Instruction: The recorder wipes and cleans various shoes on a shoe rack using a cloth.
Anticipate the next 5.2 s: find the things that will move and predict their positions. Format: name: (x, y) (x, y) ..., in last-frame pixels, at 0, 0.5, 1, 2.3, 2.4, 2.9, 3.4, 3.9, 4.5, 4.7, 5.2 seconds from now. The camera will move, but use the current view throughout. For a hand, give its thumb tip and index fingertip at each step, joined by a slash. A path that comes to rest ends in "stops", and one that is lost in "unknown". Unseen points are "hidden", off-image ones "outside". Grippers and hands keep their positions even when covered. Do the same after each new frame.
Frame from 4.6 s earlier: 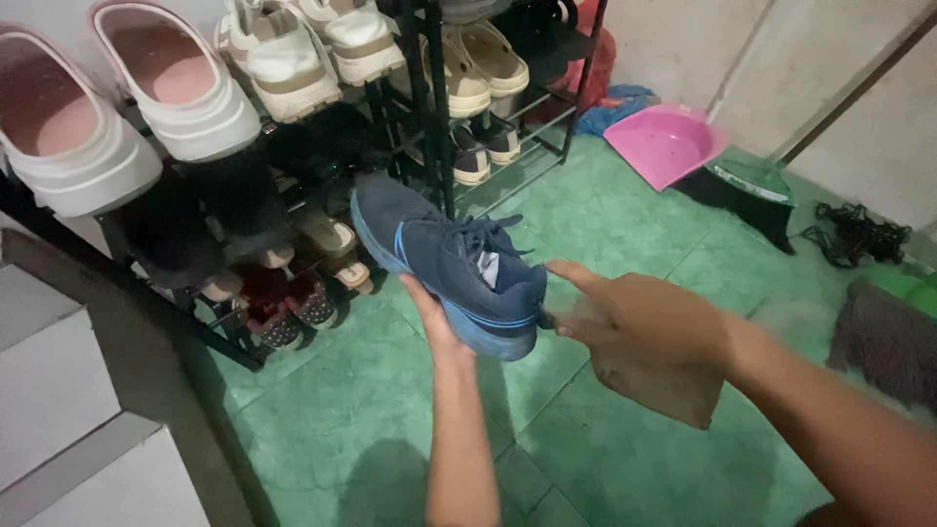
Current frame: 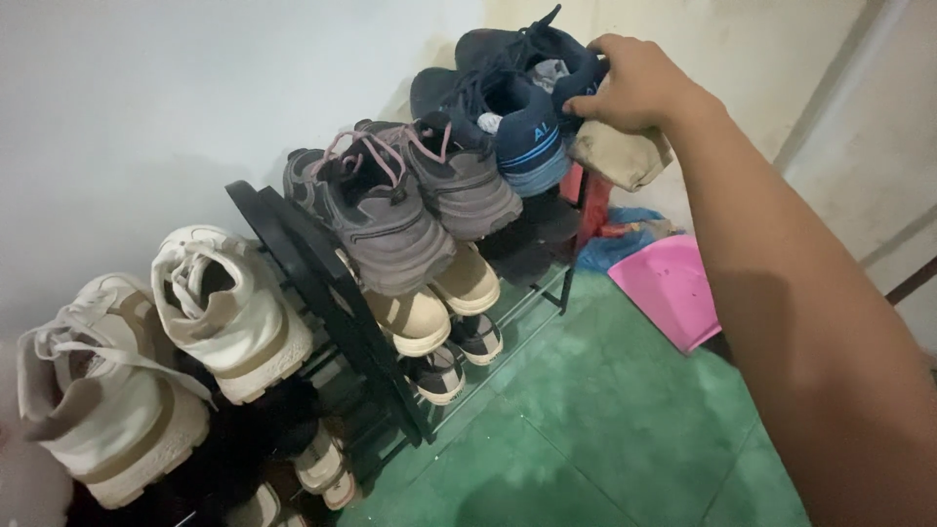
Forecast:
navy blue sneaker: (553, 67) (541, 106) (541, 106) (541, 106) hidden hidden hidden hidden hidden hidden hidden
beige cleaning cloth: (621, 154) (632, 178) outside outside outside outside outside outside outside outside outside
right hand: (572, 117)/(598, 54) (600, 125)/(669, 29) (458, 516)/(500, 378) outside outside outside outside outside outside outside outside

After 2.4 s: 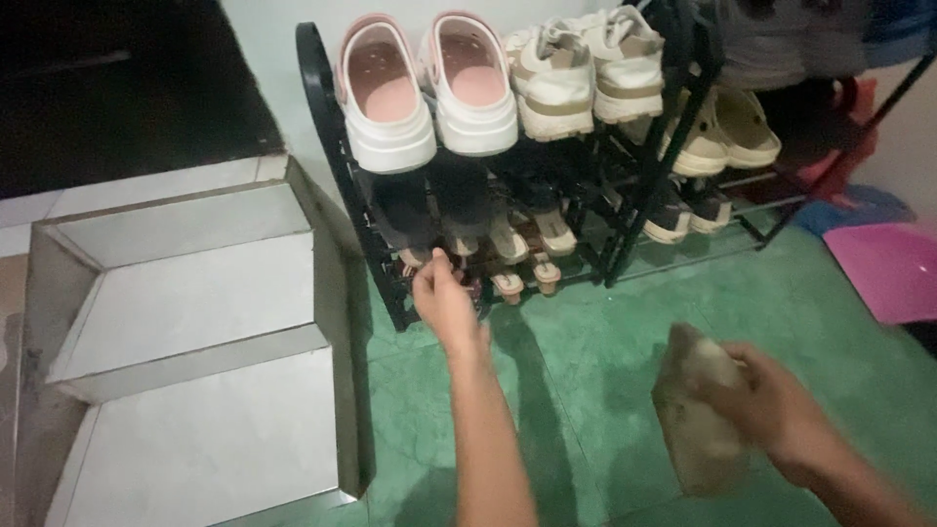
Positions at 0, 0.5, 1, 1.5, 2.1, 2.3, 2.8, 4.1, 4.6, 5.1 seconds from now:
beige cleaning cloth: (700, 413) (678, 419) (681, 384) (689, 358) (714, 458) (764, 431) (723, 357) (702, 417) (741, 373) (730, 371)
white clog with pink strap and charms: (384, 95) (384, 95) (420, 118) (459, 190) (502, 279) (501, 277) (566, 325) (598, 332) (542, 303) (564, 316)
left hand: (438, 252)/(449, 257) (359, 147)/(422, 158) (370, 151)/(425, 135) (485, 297)/(498, 222) (510, 347)/(529, 294) (517, 359)/(530, 305) (536, 368)/(579, 322) (556, 379)/(612, 329) (568, 332)/(557, 304) (571, 326)/(552, 304)
right hand: (690, 383)/(694, 362) (675, 384)/(679, 373) (703, 362)/(663, 354) (755, 315)/(683, 303) (755, 395)/(733, 370) (809, 376)/(782, 349) (808, 337)/(751, 318) (677, 462)/(658, 368) (767, 370)/(767, 341) (771, 364)/(774, 332)

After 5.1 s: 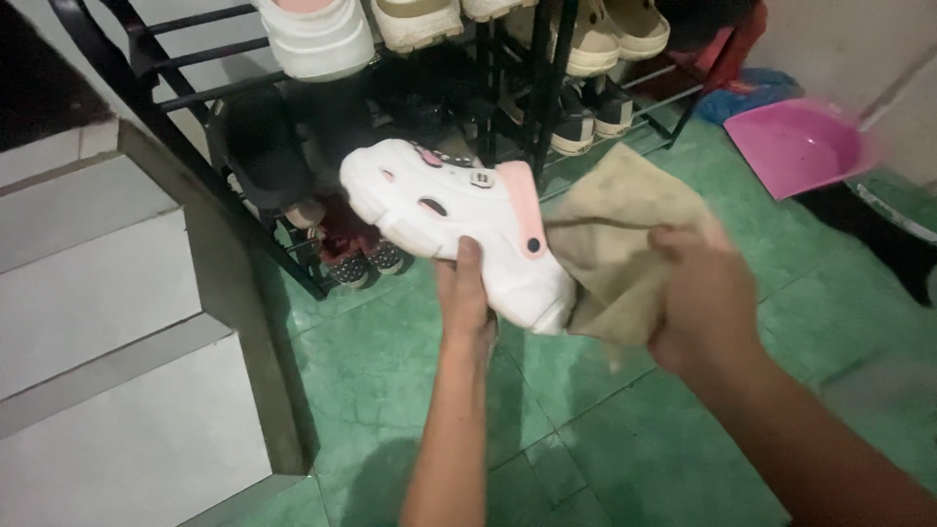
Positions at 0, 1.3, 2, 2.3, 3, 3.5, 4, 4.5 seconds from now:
beige cleaning cloth: (622, 246) (575, 295) (546, 303) (535, 295) (564, 293) (576, 297) (533, 296) (593, 263)
white clog with pink strap and charms: (457, 227) (393, 223) (372, 231) (361, 238) (372, 226) (400, 212) (428, 199) (466, 199)
left hand: (471, 238)/(455, 222) (419, 222)/(378, 207) (447, 238)/(393, 226) (428, 240)/(391, 228) (420, 237)/(395, 215) (450, 237)/(412, 212) (488, 250)/(415, 208) (503, 246)/(433, 200)
right hand: (657, 229)/(658, 198) (581, 298)/(565, 249) (555, 308)/(542, 247) (552, 321)/(528, 287) (572, 303)/(561, 243) (574, 285)/(570, 234) (545, 289)/(534, 248) (607, 262)/(592, 209)

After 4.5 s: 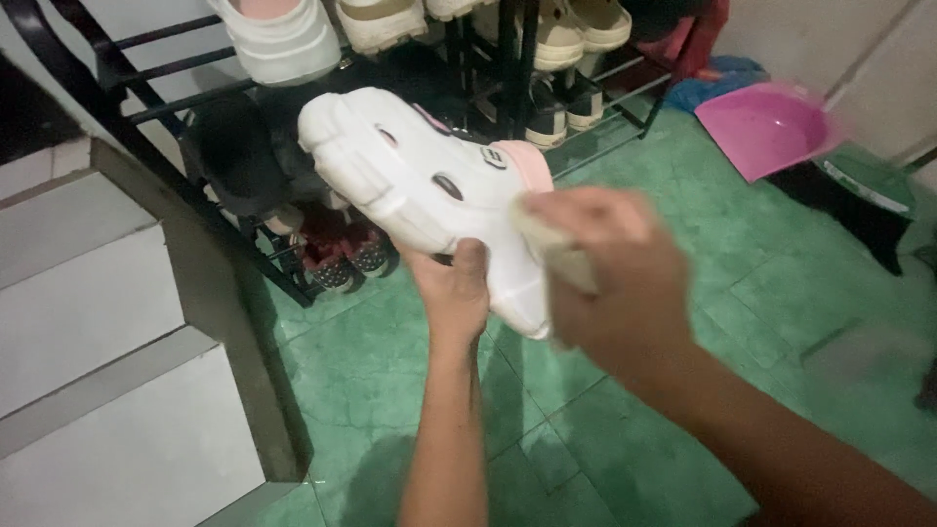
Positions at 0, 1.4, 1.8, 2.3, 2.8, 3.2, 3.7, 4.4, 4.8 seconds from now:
beige cleaning cloth: (556, 252) (594, 229) (530, 257) (559, 256) (602, 265) (525, 296) (531, 293) (538, 265) (573, 318)
white clog with pink strap and charms: (432, 198) (471, 214) (465, 220) (480, 222) (474, 224) (470, 230) (492, 217) (504, 226) (525, 234)
left hand: (470, 242)/(401, 201) (481, 244)/(429, 203) (461, 255)/(430, 208) (479, 271)/(466, 206) (452, 266)/(461, 212) (459, 268)/(459, 208) (520, 268)/(468, 200) (535, 268)/(453, 203) (532, 268)/(499, 210)
right hand: (571, 250)/(551, 199) (583, 239)/(575, 197) (540, 309)/(500, 266) (576, 240)/(548, 193) (591, 241)/(578, 200) (532, 328)/(501, 293) (546, 272)/(517, 213) (552, 280)/(515, 235) (579, 291)/(549, 277)

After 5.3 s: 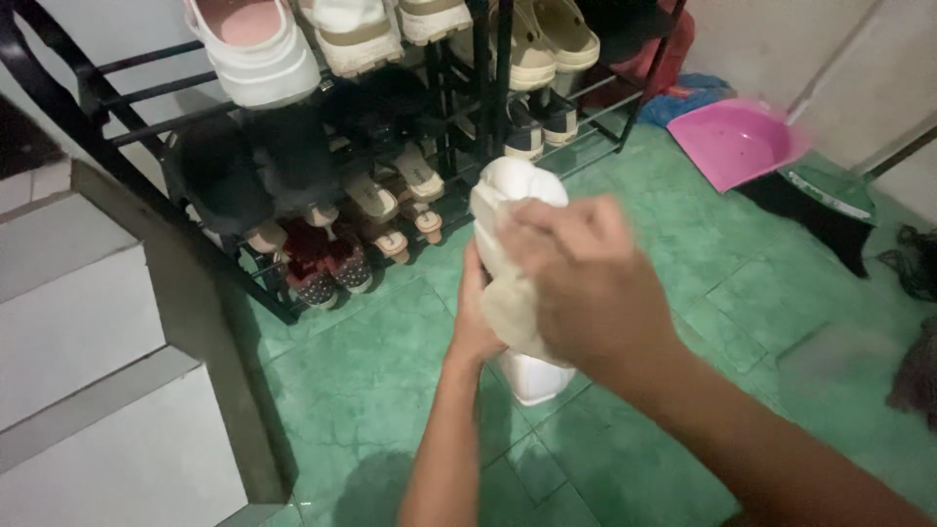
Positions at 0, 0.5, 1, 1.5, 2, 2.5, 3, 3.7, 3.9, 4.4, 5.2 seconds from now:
beige cleaning cloth: (512, 300) (599, 288) (553, 251) (677, 234) (627, 253) (573, 300) (589, 256) (560, 254) (528, 304) (554, 276) (544, 287)
white clog with pink strap and charms: (523, 263) (506, 291) (524, 320) (527, 324) (555, 349) (484, 293) (466, 275) (484, 303) (468, 307) (477, 302) (465, 283)
left hand: (546, 302)/(490, 221) (482, 335)/(495, 245) (514, 357)/(504, 246) (450, 338)/(510, 243) (489, 323)/(554, 255) (469, 300)/(533, 228) (455, 312)/(495, 262) (438, 319)/(474, 274) (437, 317)/(473, 273) (435, 316)/(469, 275) (410, 273)/(452, 224)
right hand: (545, 278)/(509, 229) (605, 261)/(577, 241) (564, 295)/(530, 239) (694, 205)/(678, 168) (612, 248)/(570, 222) (560, 279)/(538, 257) (590, 223)/(560, 196) (569, 237)/(544, 194) (543, 308)/(506, 274) (562, 269)/(532, 222) (550, 290)/(519, 248)

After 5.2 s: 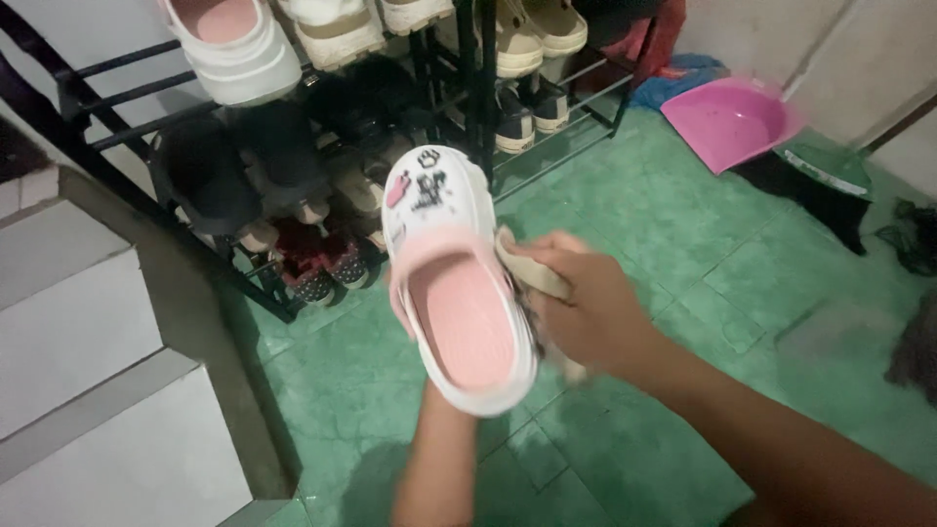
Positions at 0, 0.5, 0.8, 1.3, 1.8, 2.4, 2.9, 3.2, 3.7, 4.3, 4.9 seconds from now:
beige cleaning cloth: (536, 281) (551, 308) (510, 365) (504, 341) (503, 294) (481, 305) (512, 312) (500, 378) (610, 208) (541, 320) (544, 210)
white clog with pink strap and charms: (457, 278) (446, 258) (417, 253) (414, 240) (393, 238) (422, 243) (431, 252) (403, 240) (451, 290) (439, 302) (523, 302)
left hand: (400, 270)/(443, 219) (364, 253)/(404, 204) (352, 264)/(383, 222) (403, 263)/(373, 248) (386, 267)/(350, 245) (447, 297)/(369, 248) (458, 315)/(364, 257) (428, 290)/(340, 241) (386, 302)/(427, 220) (417, 307)/(465, 224) (451, 304)/(492, 269)
right hand: (542, 284)/(509, 242) (544, 270)/(536, 254) (520, 320)/(518, 262) (507, 338)/(487, 307) (501, 338)/(462, 302) (502, 318)/(465, 257) (533, 279)/(508, 227) (502, 341)/(470, 303) (635, 197)/(614, 170) (530, 294)/(506, 262) (556, 248)/(527, 227)

